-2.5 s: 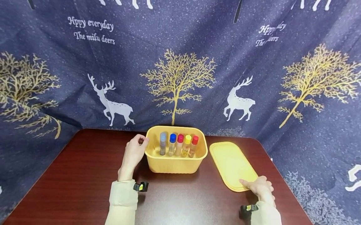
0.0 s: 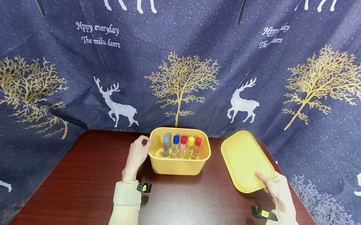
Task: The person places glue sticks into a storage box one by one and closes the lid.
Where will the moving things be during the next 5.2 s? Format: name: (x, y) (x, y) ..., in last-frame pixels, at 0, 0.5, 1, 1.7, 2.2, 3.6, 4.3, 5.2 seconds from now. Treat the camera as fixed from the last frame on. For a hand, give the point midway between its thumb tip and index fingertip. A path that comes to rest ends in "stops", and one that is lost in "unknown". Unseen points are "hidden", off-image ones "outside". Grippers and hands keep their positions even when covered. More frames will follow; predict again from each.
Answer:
yellow plastic box lid: (247, 161) (253, 153) (253, 141) (243, 133) (234, 132) (202, 127) (198, 126) (194, 123)
left hand: (150, 141) (150, 141) (150, 141) (150, 141) (148, 140) (170, 110) (173, 111) (167, 109)
right hand: (257, 174) (263, 169) (264, 162) (255, 151) (248, 148) (224, 139) (219, 136) (231, 123)

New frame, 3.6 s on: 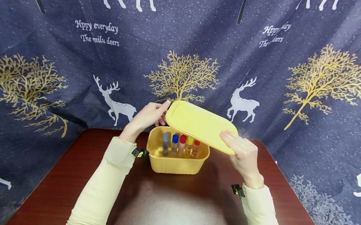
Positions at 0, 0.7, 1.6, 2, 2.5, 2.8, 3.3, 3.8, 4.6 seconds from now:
yellow plastic box lid: (201, 126) (197, 125) (193, 122) (192, 123) (186, 128) (182, 132) (180, 138) (179, 141) (179, 142)
left hand: (169, 109) (172, 110) (166, 108) (164, 111) (157, 122) (151, 127) (148, 136) (148, 138) (150, 140)
right hand: (223, 139) (218, 135) (231, 122) (222, 127) (216, 130) (213, 133) (210, 137) (209, 140) (206, 142)

